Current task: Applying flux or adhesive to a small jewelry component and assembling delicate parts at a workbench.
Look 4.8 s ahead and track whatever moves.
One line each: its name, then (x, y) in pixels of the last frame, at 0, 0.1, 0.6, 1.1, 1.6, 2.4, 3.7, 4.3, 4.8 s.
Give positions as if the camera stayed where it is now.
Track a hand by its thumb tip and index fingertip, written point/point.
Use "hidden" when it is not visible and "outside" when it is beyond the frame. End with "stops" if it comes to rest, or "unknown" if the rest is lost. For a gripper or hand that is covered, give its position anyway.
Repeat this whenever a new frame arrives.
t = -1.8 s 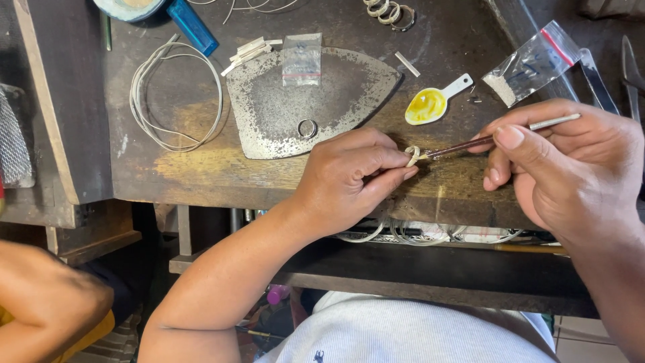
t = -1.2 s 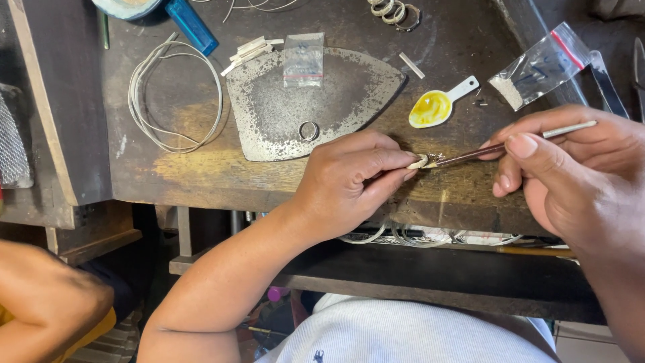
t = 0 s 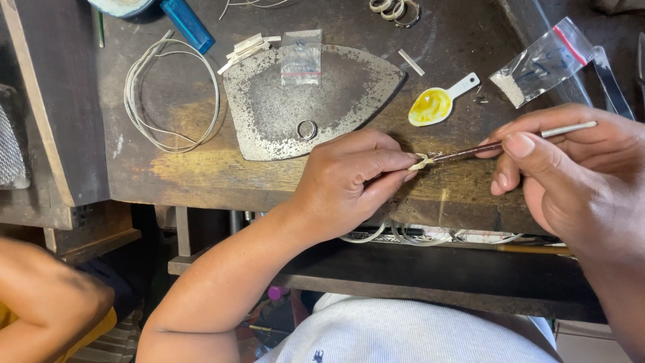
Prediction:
small pale metal ring: (419, 161) (419, 161) (419, 161) (419, 160) (419, 159) (420, 147) (409, 147) stops
thin brown and silver paintbrush: (506, 143) (507, 144) (508, 146) (508, 145) (515, 138) (519, 131) (522, 135) (529, 144) (522, 242)
left hand: (414, 170)/(418, 160) (414, 170)/(418, 161) (415, 170)/(417, 160) (416, 169)/(417, 161) (416, 169)/(416, 161) (413, 158)/(419, 145) (403, 149)/(410, 138) (400, 155)/(401, 145) (407, 154)/(410, 143)
right hand: (510, 138)/(502, 137) (510, 139)/(502, 137) (511, 140)/(505, 140) (509, 138)/(505, 139) (522, 131)/(512, 135) (534, 128)/(517, 127) (544, 128)/(525, 135) (553, 126)/(522, 141) (560, 249)/(518, 239)

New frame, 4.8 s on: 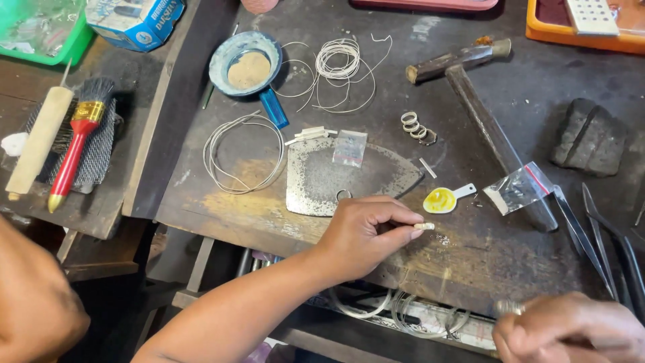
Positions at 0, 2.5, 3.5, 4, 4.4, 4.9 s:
thin brown and silver paintbrush: (509, 308) (526, 246) (509, 206) (497, 205) (498, 205) (510, 226)
right hand: (537, 316)/(505, 304) (583, 267)/(546, 260) (498, 203)/(495, 201) (487, 200)/(485, 196) (489, 201)/(487, 196) (502, 219)/(498, 220)

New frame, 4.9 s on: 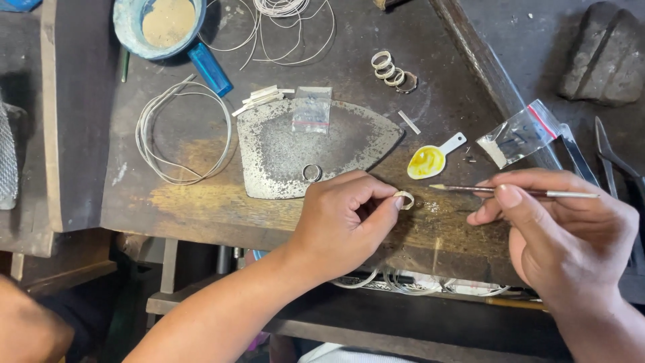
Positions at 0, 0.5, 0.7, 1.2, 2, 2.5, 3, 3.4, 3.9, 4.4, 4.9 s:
thin brown and silver paintbrush: (512, 191) (493, 201) (493, 203) (494, 204) (492, 168) (505, 169) (493, 206) (489, 205) (491, 206) (509, 184) (494, 173)
left hand: (398, 199)/(400, 204) (398, 197)/(397, 207) (398, 197)/(397, 208) (398, 197)/(396, 208) (399, 202)/(402, 193) (395, 198)/(395, 203) (392, 200)/(387, 214) (392, 198)/(388, 214) (393, 199)/(388, 213) (396, 199)/(402, 199) (391, 200)/(399, 191)
right hand: (502, 184)/(496, 184) (479, 203)/(481, 193) (476, 203)/(478, 194) (478, 207)/(480, 194) (489, 165)/(489, 159) (507, 167)/(501, 164) (495, 203)/(492, 196) (490, 203)/(487, 198) (489, 208)/(488, 199) (504, 180)/(500, 172) (489, 169)/(487, 160)

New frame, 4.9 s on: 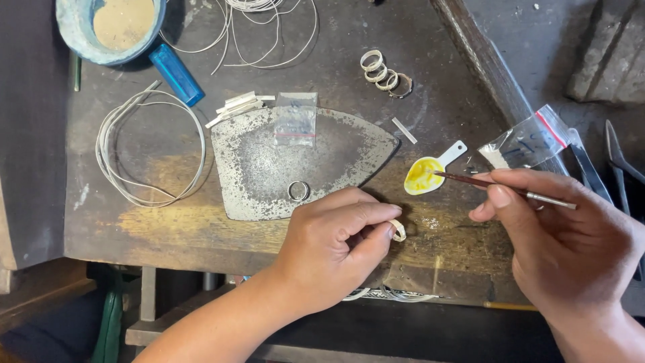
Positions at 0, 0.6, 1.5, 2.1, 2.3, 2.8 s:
thin brown and silver paintbrush: (502, 189) (511, 237) (502, 241) (503, 243) (510, 242) (518, 228)
left hand: (390, 222)/(398, 212) (392, 230)/(390, 240) (393, 230)/(389, 242) (392, 229)/(389, 240) (396, 227)/(394, 232) (397, 226)/(402, 219)
right hand: (496, 185)/(494, 174) (517, 241)/(515, 231) (501, 240)/(496, 227) (500, 241)/(496, 227) (506, 247)/(497, 229) (526, 230)/(511, 216)

